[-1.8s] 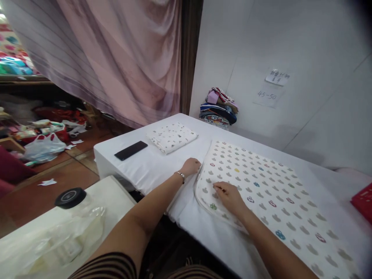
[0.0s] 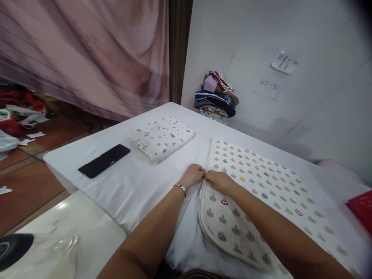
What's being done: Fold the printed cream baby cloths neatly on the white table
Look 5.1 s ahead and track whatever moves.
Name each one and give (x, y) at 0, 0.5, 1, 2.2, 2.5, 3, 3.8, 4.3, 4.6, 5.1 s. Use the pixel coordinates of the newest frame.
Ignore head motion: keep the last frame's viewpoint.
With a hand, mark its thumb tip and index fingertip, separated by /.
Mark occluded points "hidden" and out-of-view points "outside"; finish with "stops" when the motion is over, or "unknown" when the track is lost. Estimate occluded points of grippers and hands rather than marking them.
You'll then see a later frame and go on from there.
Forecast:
cream mushroom-print cloth: (264, 192) (265, 192) (264, 190) (260, 186) (259, 186) (258, 187) (261, 187) (263, 187) (262, 186) (258, 183)
right hand: (208, 181)/(204, 182) (209, 180)/(207, 182) (208, 177)/(205, 180) (211, 158)/(208, 160) (210, 159)/(205, 160) (215, 159)/(209, 159) (210, 157)/(203, 154) (210, 154)/(209, 150) (211, 147)/(210, 148) (211, 140)/(211, 140)

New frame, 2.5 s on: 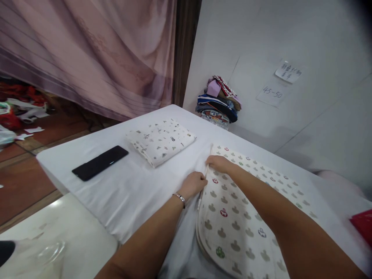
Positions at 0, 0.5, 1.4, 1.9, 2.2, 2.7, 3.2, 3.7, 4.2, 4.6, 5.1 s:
cream mushroom-print cloth: (262, 198) (260, 199) (263, 199) (265, 198) (264, 197) (260, 194) (259, 194) (259, 195) (267, 203) (268, 204) (269, 206)
right hand: (211, 165)/(206, 166) (216, 165)/(209, 165) (210, 164)/(204, 160) (211, 159)/(210, 155) (212, 153)/(211, 153) (212, 145)/(212, 145) (213, 146)/(212, 145) (213, 144)/(212, 141) (210, 163)/(209, 157) (212, 180)/(212, 172) (207, 216)/(206, 199)

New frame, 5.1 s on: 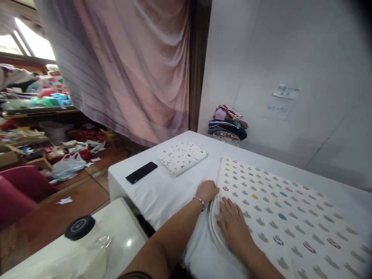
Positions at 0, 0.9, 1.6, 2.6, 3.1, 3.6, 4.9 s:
cream mushroom-print cloth: (279, 208) (296, 239) (293, 235) (293, 234) (292, 233) (291, 232) (290, 227)
left hand: (216, 188)/(215, 189) (210, 213)/(207, 219) (213, 225)/(210, 234) (213, 226)/(211, 229) (211, 226)/(211, 232) (213, 215)/(210, 227) (216, 199)/(213, 203)
right hand: (220, 216)/(218, 203) (226, 240)/(220, 239) (220, 231)/(217, 232) (225, 230)/(220, 229) (216, 235)/(217, 238) (218, 235)/(217, 236) (217, 238)/(212, 226)

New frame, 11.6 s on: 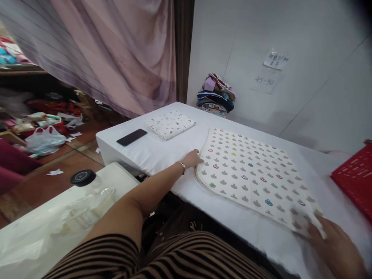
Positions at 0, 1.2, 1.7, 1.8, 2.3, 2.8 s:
left hand: (204, 163)/(199, 152) (205, 184)/(207, 183) (201, 183)/(206, 182) (200, 181)/(207, 182) (202, 175)/(211, 178) (197, 175)/(210, 174)
right hand: (301, 223)/(300, 213) (226, 196)/(221, 192) (233, 199)/(227, 194) (237, 201)/(229, 194) (282, 217)/(267, 204) (274, 219)/(257, 202)

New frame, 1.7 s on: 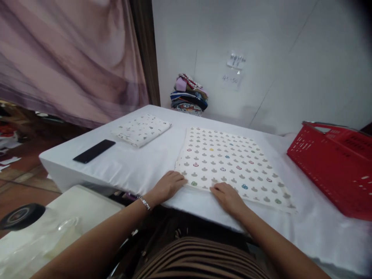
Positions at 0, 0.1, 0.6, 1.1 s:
cream mushroom-print cloth: (224, 161) (226, 158) (225, 158) (232, 160)
left hand: (183, 185)/(189, 183) (182, 184)/(189, 183) (183, 178)/(193, 178) (178, 178)/(191, 175)
right hand: (216, 193)/(210, 189) (220, 194)/(211, 189) (257, 198)/(245, 189) (252, 201)/(237, 190)

